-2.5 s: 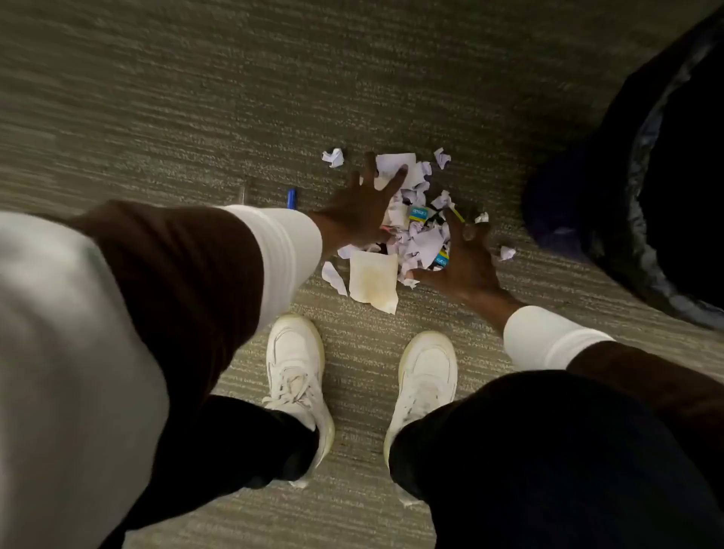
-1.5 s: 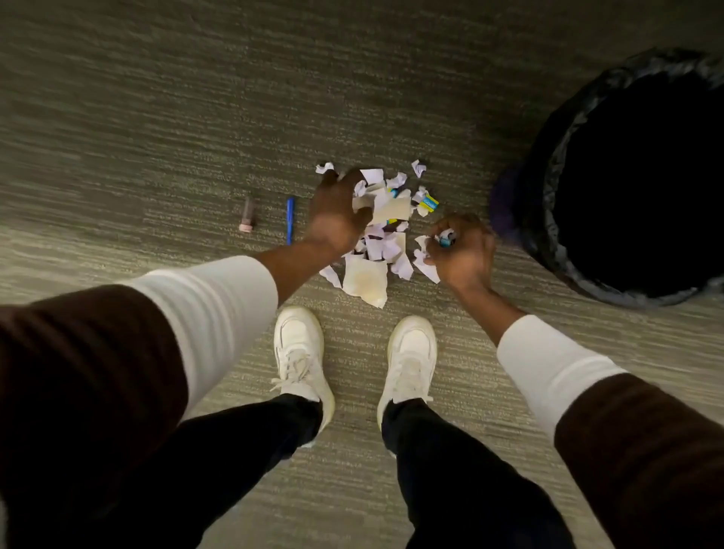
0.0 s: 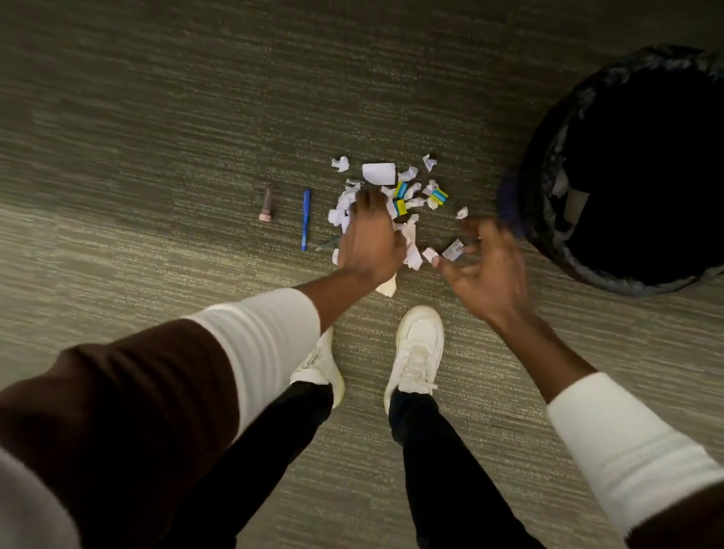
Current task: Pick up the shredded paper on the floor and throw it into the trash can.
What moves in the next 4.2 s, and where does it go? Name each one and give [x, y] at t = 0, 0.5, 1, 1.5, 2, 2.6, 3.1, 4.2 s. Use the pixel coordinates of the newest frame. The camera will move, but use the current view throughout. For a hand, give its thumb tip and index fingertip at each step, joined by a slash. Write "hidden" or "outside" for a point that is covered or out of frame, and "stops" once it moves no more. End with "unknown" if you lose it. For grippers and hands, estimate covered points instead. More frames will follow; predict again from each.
bunch of white paper scraps: [390, 206] [390, 206] [360, 199] [361, 207] [360, 210] [412, 207] [652, 186] [576, 204]
left hand: [396, 236]/[379, 196] [351, 218]/[338, 168] [357, 214]/[357, 170] [350, 224]/[349, 190] [333, 214]/[340, 202] [375, 191]/[375, 171] [566, 152]/[571, 126] [407, 294]/[374, 271]
right hand: [436, 260]/[461, 228] [387, 223]/[410, 173] [375, 228]/[391, 183] [379, 251]/[380, 204] [398, 227]/[390, 218] [450, 220]/[442, 206] [664, 196]/[672, 172] [447, 288]/[465, 260]

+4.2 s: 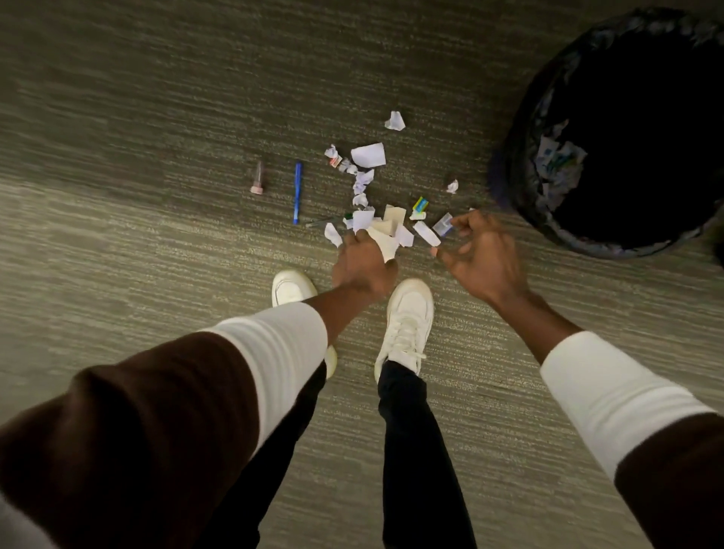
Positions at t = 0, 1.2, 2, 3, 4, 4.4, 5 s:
bunch of cream and white paper scraps: [386, 233] [396, 228] [377, 234] [607, 194] [560, 167] stops
left hand: [395, 262]/[363, 240] [361, 247]/[363, 218] [346, 246]/[349, 222] [587, 174]/[566, 139] [452, 256]/[436, 255] [375, 269]/[324, 271] [381, 220]/[339, 231]
right hand: [433, 253]/[451, 227] [398, 252]/[414, 196] [394, 231]/[388, 220] [650, 197]/[653, 195] [514, 221]/[516, 217] [418, 243]/[451, 207] [405, 221]/[429, 193]

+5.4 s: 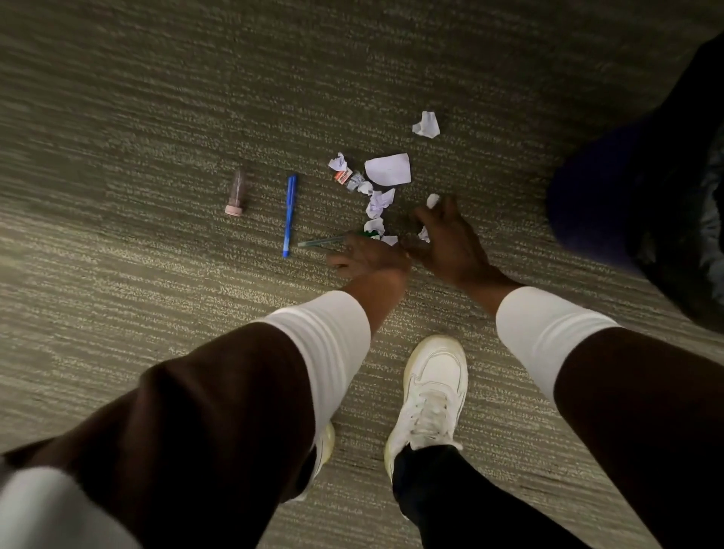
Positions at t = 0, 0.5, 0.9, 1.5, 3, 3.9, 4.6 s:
small wad of paper scraps: [385, 241] [410, 249] [441, 258] [523, 283] hidden hidden hidden
small crumpled paper bits: [428, 221] [429, 221] [424, 233] [605, 297] hidden hidden hidden
flat white paper piece with scraps: [388, 170] [388, 170] [388, 170] [388, 170] [388, 170] [388, 170] [374, 178]
crumpled white paper scraps: [379, 204] [379, 204] [379, 204] [379, 204] [379, 204] [378, 203] [402, 195]
left hand: [402, 245]/[357, 242] [383, 261]/[382, 262] [366, 277]/[373, 273] [506, 291]/[515, 278] [532, 263]/[575, 260] [351, 199]/[342, 161] [344, 194]/[352, 187]
right hand: [405, 249]/[415, 219] [431, 231]/[436, 218] [431, 237]/[425, 234] [592, 296]/[602, 295] [665, 319]/[660, 308] [363, 217]/[385, 169] [403, 192]/[402, 189]

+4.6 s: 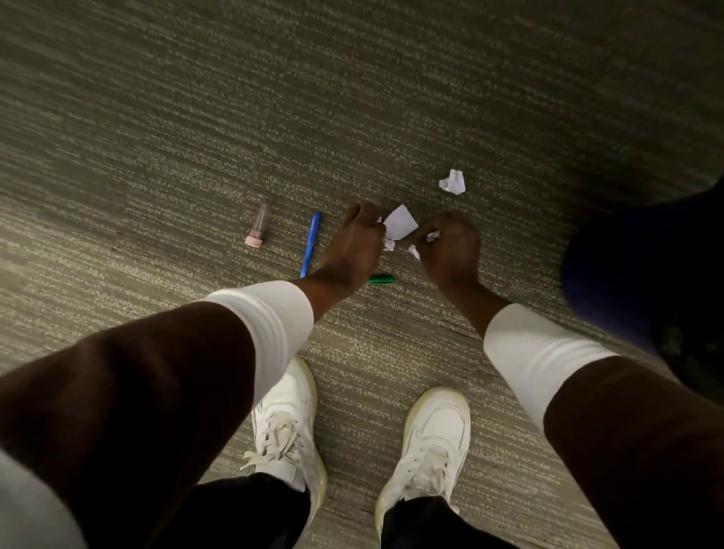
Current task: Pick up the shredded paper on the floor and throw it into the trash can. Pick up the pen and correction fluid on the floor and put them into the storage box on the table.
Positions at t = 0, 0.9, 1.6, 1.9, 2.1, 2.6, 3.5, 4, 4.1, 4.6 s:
flat white paper piece with scraps: [397, 225] [392, 239] [379, 251] [403, 265] [459, 278] outside hidden hidden hidden hidden
crumpled white paper scraps: [423, 245] [466, 250] [447, 215] [475, 281] [539, 331] outside hidden hidden hidden hidden
left hand: [368, 239]/[376, 232] [370, 252]/[370, 249] [353, 272]/[357, 269] [379, 291]/[379, 285] [433, 313]/[432, 296] outside outside [540, 414]/[499, 422] [457, 377]/[420, 383] [267, 252]/[254, 239]
right hand: [425, 243]/[424, 239] [469, 245]/[469, 239] [443, 219]/[448, 210] [467, 282]/[470, 278] [526, 329]/[526, 318] outside outside [603, 408]/[597, 404] [528, 390]/[516, 384] [351, 271]/[373, 294]

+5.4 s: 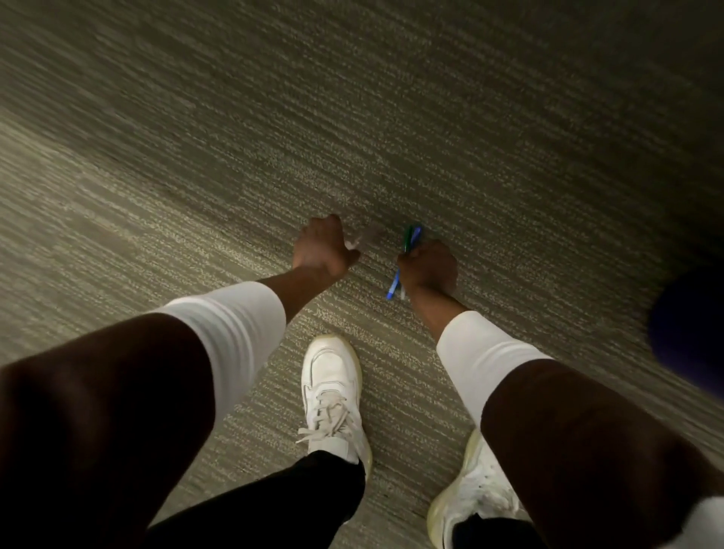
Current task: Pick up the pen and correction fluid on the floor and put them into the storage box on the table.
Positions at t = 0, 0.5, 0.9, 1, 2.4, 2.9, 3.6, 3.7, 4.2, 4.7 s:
blue pen: [404, 263] [409, 284] [483, 347] [525, 377] hidden hidden hidden hidden hidden hidden
green-capped pen: [405, 260] [414, 281] [509, 358] [573, 401] hidden hidden hidden hidden hidden hidden
pink-capped correction fluid: [362, 239] [346, 265] [396, 309] [421, 336] hidden hidden hidden hidden hidden hidden
left hand: [359, 255]/[338, 235] [359, 277]/[341, 255] [410, 318]/[399, 286] [451, 350]/[424, 311] unknown
right hand: [404, 254]/[416, 254] [407, 284]/[410, 280] [479, 355]/[493, 365] [527, 389]/[545, 405] unknown

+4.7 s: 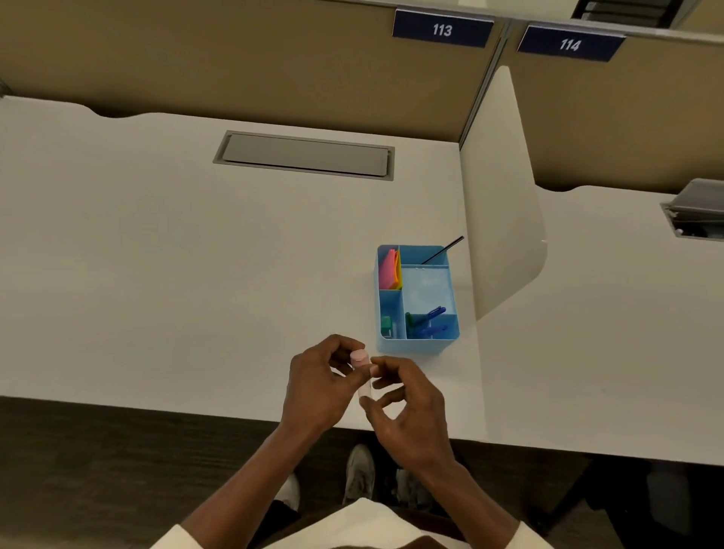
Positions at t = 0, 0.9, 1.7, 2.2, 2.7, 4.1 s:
blue pen: [428, 318] [428, 318] [428, 318] [428, 318] [410, 330] [415, 336]
pink-capped correction fluid: [362, 371] [477, 317] [454, 326] hidden hidden hidden
left hand: [372, 364]/[361, 350] [388, 328]/[375, 335] [388, 326]/[369, 343] [387, 326]/[367, 343] [386, 327]/[363, 347] [365, 350]/[342, 358]
right hand: [359, 397]/[374, 364] [461, 324]/[484, 302] [447, 333]/[456, 319] [433, 342]/[444, 299] [402, 338]/[404, 318] [420, 349]/[422, 315]

